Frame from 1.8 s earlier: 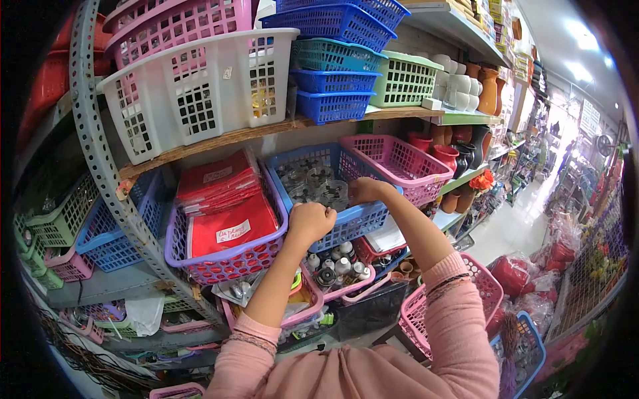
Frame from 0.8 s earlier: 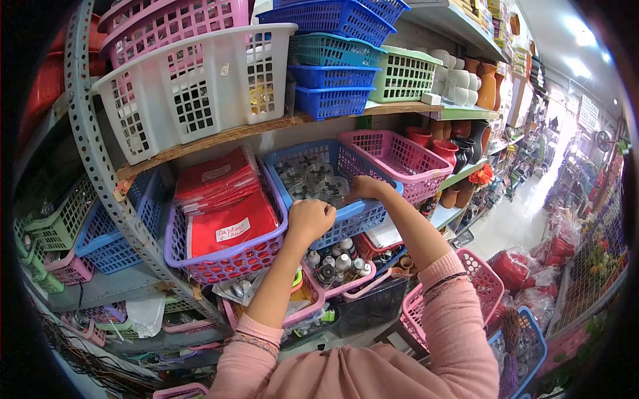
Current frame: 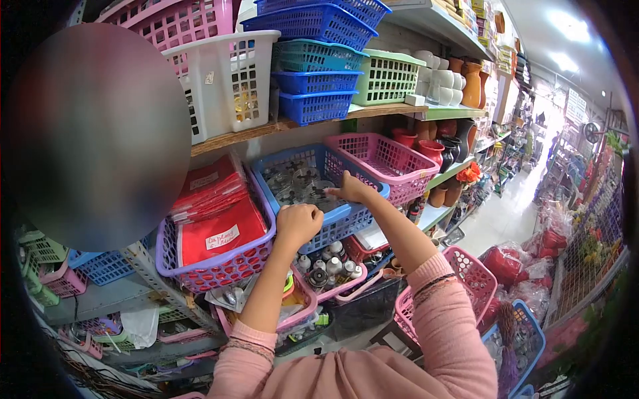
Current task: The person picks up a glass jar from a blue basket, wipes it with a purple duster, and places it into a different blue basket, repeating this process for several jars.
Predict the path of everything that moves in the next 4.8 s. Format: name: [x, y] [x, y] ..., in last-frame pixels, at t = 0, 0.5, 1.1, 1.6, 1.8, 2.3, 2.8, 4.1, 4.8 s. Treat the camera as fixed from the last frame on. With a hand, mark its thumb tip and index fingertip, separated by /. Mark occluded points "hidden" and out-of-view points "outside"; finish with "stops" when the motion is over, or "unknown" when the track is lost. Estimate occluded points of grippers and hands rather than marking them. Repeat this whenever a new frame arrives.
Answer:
purple and brown duster: [507, 347] [507, 347] [507, 347] [507, 347] [507, 347] [513, 350] [540, 364] [513, 367] [517, 373]
clear glass jar: hidden hidden hidden hidden hidden hidden [501, 355] [523, 334] [527, 337]
left hand: [319, 212]/[315, 215] [321, 210]/[321, 208] [470, 271]/[475, 264] [504, 356]/[506, 352] [495, 367]/[504, 354] [489, 370]/[499, 354] [508, 361]/[517, 347] [525, 323]/[527, 338] [527, 327]/[528, 339]
right hand: [323, 193]/[346, 174] [337, 180]/[347, 173] [480, 272]/[483, 272] [513, 381]/[517, 381] [501, 395]/[510, 390] [501, 396]/[508, 392] outside outside outside

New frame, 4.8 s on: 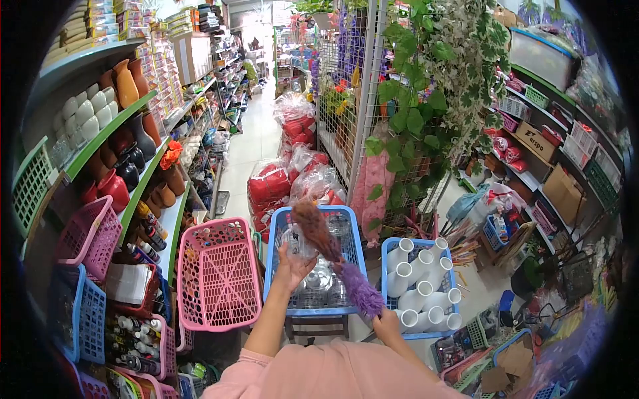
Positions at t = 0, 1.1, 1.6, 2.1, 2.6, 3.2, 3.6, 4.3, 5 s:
purple and brown duster: [339, 265] [342, 268] [342, 281] [341, 277] [346, 274] [351, 272] [344, 271] [336, 274] [323, 287]
clear glass jar: [298, 242] [301, 261] [300, 265] [302, 267] [311, 268] [313, 267] [303, 255] [287, 244] [279, 250]
left hand: [281, 240]/[306, 239] [302, 263]/[297, 253] [304, 272]/[300, 262] [304, 278]/[300, 267] [308, 278]/[304, 254] [305, 277]/[305, 252] [299, 263]/[303, 243] [278, 245]/[287, 240] [260, 247]/[287, 239]
right hand: [372, 312]/[374, 310] [384, 310]/[387, 306] [387, 318]/[391, 314] [385, 316]/[388, 311] [385, 315]/[388, 311] [384, 316]/[387, 312] [378, 316]/[382, 314] [369, 320]/[371, 318] [370, 322]/[373, 316]

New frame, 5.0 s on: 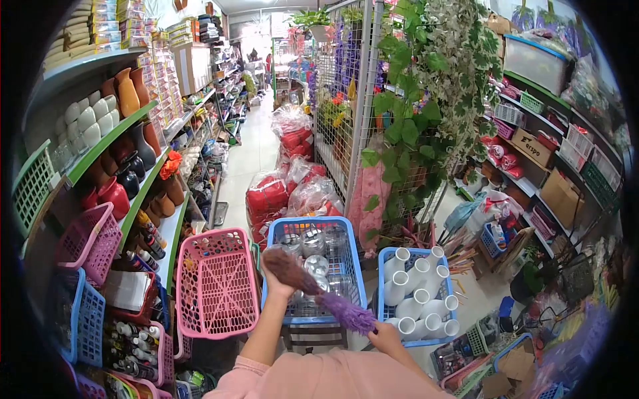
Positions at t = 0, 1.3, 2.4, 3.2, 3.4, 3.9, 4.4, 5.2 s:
purple and brown duster: [319, 295] [335, 286] [305, 256] [310, 266] stops
clear glass jar: [277, 259] [284, 258] [223, 285] [95, 314] [57, 286] [72, 304] [75, 305] hidden
left hand: [258, 256]/[284, 249] [270, 254]/[293, 255] [241, 294]/[207, 278] [112, 325]/[78, 301] [81, 324]/[51, 303] [79, 329]/[61, 322] [78, 329]/[63, 323] [72, 327]/[60, 320]
right hand: [367, 330]/[370, 324] [379, 324]/[382, 317] [310, 282]/[320, 268] [92, 303]/[86, 293] [60, 283]/[54, 267] [78, 312]/[73, 307] [72, 321]/[76, 301] [60, 298]/[62, 292]

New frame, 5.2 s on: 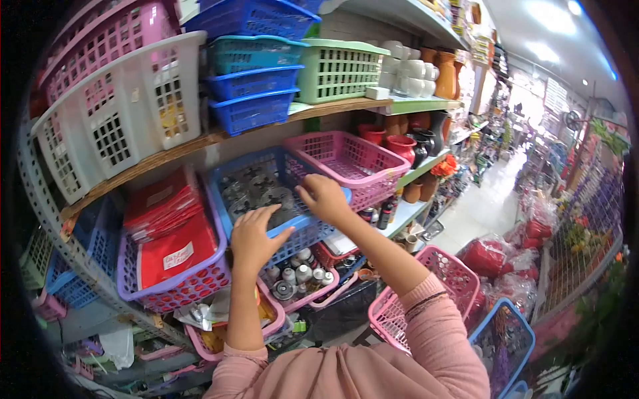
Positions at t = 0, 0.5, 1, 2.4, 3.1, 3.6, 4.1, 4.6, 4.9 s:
purple and brown duster: [500, 356] [500, 356] [500, 356] [527, 354] [522, 354] [520, 354] [517, 364] [499, 375] [499, 381]
clear glass jar: hidden hidden hidden hidden [468, 357] [473, 358] [501, 339] stops
left hand: [291, 229]/[277, 207] [445, 274]/[449, 263] [493, 357]/[496, 351] [484, 348]/[504, 331] [463, 365]/[472, 346] [463, 363]/[483, 346] [498, 329]/[506, 328] stops
right hand: [299, 191]/[307, 188] [453, 279]/[456, 273] [502, 389]/[502, 392] outside outside outside outside outside outside

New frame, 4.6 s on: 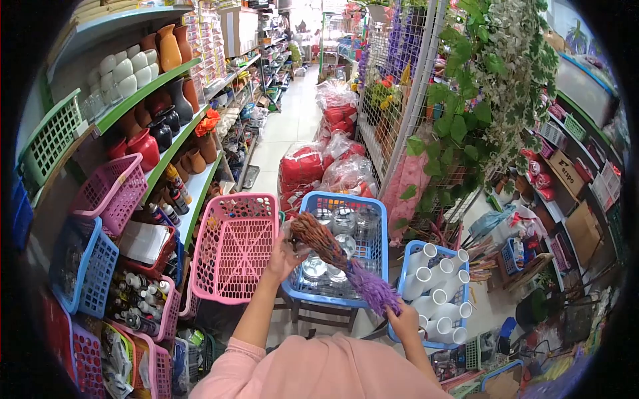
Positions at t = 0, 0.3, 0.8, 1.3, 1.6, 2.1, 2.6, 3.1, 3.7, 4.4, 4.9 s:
purple and brown duster: [348, 265] [356, 270] [348, 274] [354, 276] [364, 274] [362, 265] [363, 261] [354, 267] [356, 275] [350, 274] [353, 264]
clear glass jar: [297, 236] [299, 239] [301, 239] [300, 236] [305, 234] [311, 241] [315, 241] [301, 242] [299, 234] [293, 241] [306, 243]
left hand: [281, 229]/[298, 220] [288, 231]/[300, 224] [291, 228]/[303, 226] [291, 228]/[300, 220] [301, 233]/[300, 219] [315, 250]/[307, 231] [314, 258]/[305, 229] [286, 248]/[299, 234] [288, 235]/[295, 225] [297, 239]/[292, 233] [287, 236]/[315, 241]
right hand: [385, 308]/[391, 302] [391, 311]/[400, 304] [388, 313]/[394, 305] [393, 313]/[400, 306] [400, 310]/[409, 304] [397, 307]/[403, 301] [397, 304]/[403, 299] [387, 309]/[391, 305] [387, 318]/[391, 313] [386, 315]/[392, 309] [384, 310]/[391, 304]

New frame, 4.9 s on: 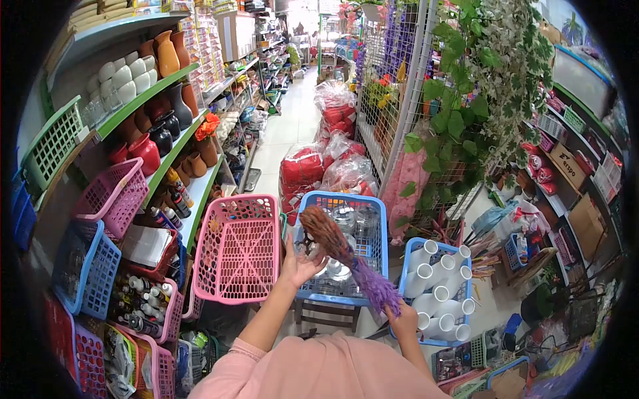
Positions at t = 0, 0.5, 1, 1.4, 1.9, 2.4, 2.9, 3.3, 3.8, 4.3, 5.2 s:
purple and brown duster: [353, 262] [354, 263] [341, 267] [338, 251] [330, 239] [326, 242] [317, 240] [317, 240] [317, 240] [317, 240] hidden
clear glass jar: [305, 241] [302, 242] [302, 247] [298, 246] [278, 249] [254, 265] [171, 284] [85, 259] [79, 244] [92, 243] hidden
left hand: [286, 235]/[314, 239] [288, 240]/[314, 241] [280, 242]/[313, 240] [277, 242]/[309, 246] [256, 248]/[294, 252] [237, 267]/[260, 265] [168, 288]/[170, 279] [89, 287]/[77, 272] [74, 273]/[68, 269] [72, 273]/[69, 270] unknown
right hand: [384, 308]/[392, 302] [386, 306]/[393, 300] [381, 304]/[387, 297] [373, 295]/[380, 289] [368, 277]/[375, 267] [307, 265]/[310, 248] [177, 290]/[162, 270] [95, 261]/[90, 242] [79, 246]/[81, 228] [86, 243]/[87, 233] [80, 235]/[80, 231]

